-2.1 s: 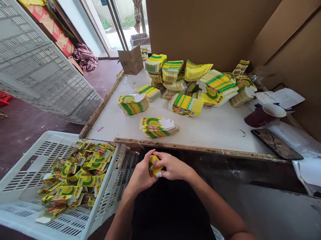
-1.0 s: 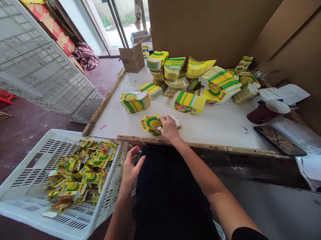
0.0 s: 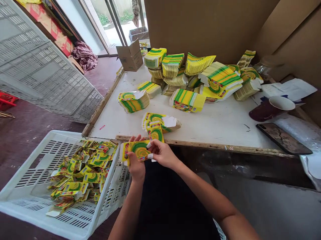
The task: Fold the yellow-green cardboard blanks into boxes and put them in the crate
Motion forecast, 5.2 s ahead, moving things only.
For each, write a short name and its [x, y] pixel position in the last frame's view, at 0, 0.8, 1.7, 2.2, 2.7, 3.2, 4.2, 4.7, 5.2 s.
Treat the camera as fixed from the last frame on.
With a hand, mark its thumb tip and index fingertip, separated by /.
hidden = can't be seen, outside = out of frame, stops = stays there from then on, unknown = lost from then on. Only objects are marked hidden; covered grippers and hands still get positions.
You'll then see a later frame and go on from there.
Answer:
yellow-green cardboard box: [137, 151] [131, 157] [159, 150] [161, 154] [163, 158] [154, 156] [92, 157] [87, 168] [87, 168]
yellow-green cardboard box: [156, 134] [162, 177] [162, 177] [162, 177] [162, 177] [162, 177] [163, 169] [159, 172] [138, 148]
left hand: [128, 151]/[133, 137] [123, 155]/[133, 149] [143, 163]/[147, 144] [163, 161]/[156, 146] [163, 166]/[163, 151] [157, 164]/[152, 147] [111, 154]/[87, 150] [159, 168]/[155, 152] [131, 152]/[144, 137]
right hand: [146, 157]/[148, 150] [137, 170]/[139, 152] [165, 149]/[159, 152] [162, 145]/[152, 140] [160, 151]/[152, 142] [157, 162]/[148, 161] [163, 169]/[159, 151] [165, 163]/[157, 163] [151, 161]/[146, 152]

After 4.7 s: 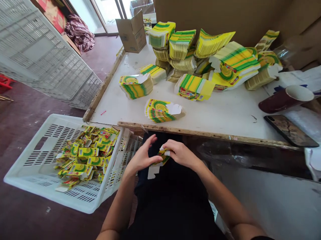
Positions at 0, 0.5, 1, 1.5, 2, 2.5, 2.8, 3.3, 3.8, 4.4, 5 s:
yellow-green cardboard box: [160, 159] [141, 135] [138, 142] [140, 147] [135, 142] [144, 141] [143, 144] [150, 139] [159, 145] [163, 146] [162, 147]
left hand: [161, 155]/[157, 139] [134, 138]/[147, 124] [126, 139]/[143, 132] [125, 156]/[144, 138] [118, 139]/[138, 136] [123, 146]/[144, 132] [138, 145]/[143, 138] [132, 138]/[142, 131] [168, 156]/[159, 140] [170, 153]/[162, 135] [168, 155]/[162, 140]
right hand: [166, 151]/[159, 150] [153, 147]/[149, 139] [150, 152]/[152, 147] [146, 156]/[151, 149] [148, 154]/[146, 143] [147, 153]/[147, 141] [146, 158]/[144, 150] [164, 142]/[156, 142] [164, 145]/[165, 127] [164, 139]/[155, 132] [156, 155]/[155, 132]

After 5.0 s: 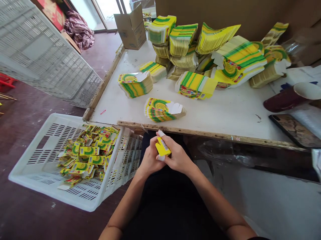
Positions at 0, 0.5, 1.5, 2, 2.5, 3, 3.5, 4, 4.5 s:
yellow-green cardboard box: [162, 147] [161, 151] [160, 148] [160, 148] [160, 145] [159, 147] [160, 146] [160, 143] [158, 140]
left hand: [168, 155]/[163, 140] [168, 154]/[161, 140] [164, 154]/[159, 138] [164, 154]/[159, 137] [162, 152]/[159, 137] [159, 154]/[159, 141] [159, 152]/[160, 139] [161, 151]/[159, 137] [159, 145]/[155, 133]
right hand: [156, 155]/[155, 132] [160, 151]/[154, 135] [160, 156]/[152, 145] [162, 155]/[153, 147] [161, 152]/[154, 146] [161, 154]/[158, 150] [161, 151]/[158, 137] [157, 149]/[159, 129] [160, 144]/[159, 128]

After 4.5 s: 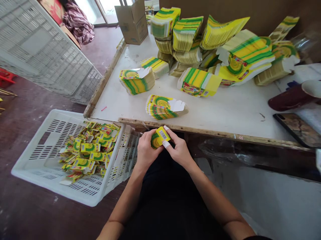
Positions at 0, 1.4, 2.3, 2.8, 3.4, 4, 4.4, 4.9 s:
yellow-green cardboard box: [160, 137] [99, 156] stops
yellow-green cardboard box: [168, 103] [140, 128] [149, 132] [158, 129] [166, 136] [167, 141] [164, 138] [159, 137]
left hand: [160, 142]/[157, 131] [143, 131]/[144, 122] [136, 130]/[145, 125] [137, 135]/[133, 122] [168, 148]/[161, 132] [168, 148]/[166, 137] [160, 145]/[157, 133] [160, 143]/[155, 133]
right hand: [162, 142]/[161, 126] [151, 133]/[154, 123] [151, 137]/[150, 135] [171, 131]/[160, 130] [169, 132]/[167, 118] [167, 136]/[157, 124] [168, 139]/[163, 124] [162, 144]/[158, 138]

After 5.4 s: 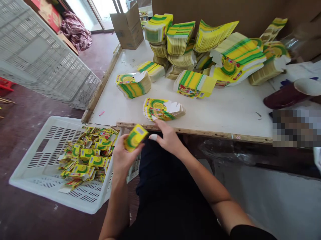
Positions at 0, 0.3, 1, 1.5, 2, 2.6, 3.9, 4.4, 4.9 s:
yellow-green cardboard box: [135, 137] [100, 141] hidden hidden hidden hidden hidden hidden hidden
yellow-green cardboard box: [164, 106] [162, 107] [129, 142] [140, 140] [156, 137] [161, 147] [152, 141] [105, 143] [105, 143]
yellow-green cardboard box: hidden hidden [158, 121] [158, 121] [158, 121] [158, 121] [158, 121] [156, 121] [141, 141]
left hand: [139, 142]/[127, 135] [107, 144]/[90, 143] [113, 139]/[133, 136] [138, 139]/[137, 138] [158, 152]/[151, 135] [165, 153]/[155, 138] [154, 150]/[150, 137] [132, 145]/[126, 140] [131, 143]/[146, 129]
right hand: [151, 132]/[149, 117] [165, 112]/[160, 105] [139, 160]/[136, 142] [153, 143]/[147, 143] [157, 144]/[153, 137] [155, 144]/[146, 136] [156, 146]/[148, 140] [164, 128]/[158, 121] [158, 150]/[152, 143]

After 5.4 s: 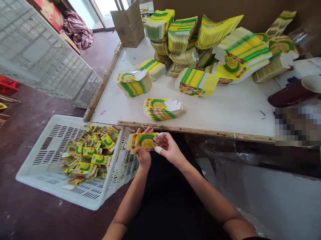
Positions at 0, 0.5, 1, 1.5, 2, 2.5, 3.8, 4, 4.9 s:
yellow-green cardboard box: [143, 141] [148, 146] [144, 141] [151, 142] [149, 142] [152, 140] [163, 141] [160, 144] [159, 148]
right hand: [154, 148]/[157, 138] [155, 149]/[158, 139] [153, 150]/[156, 136] [154, 151]/[155, 143] [159, 145]/[152, 142] [160, 146]/[156, 148] [167, 149]/[156, 152] [169, 145]/[173, 124] [163, 150]/[151, 140]

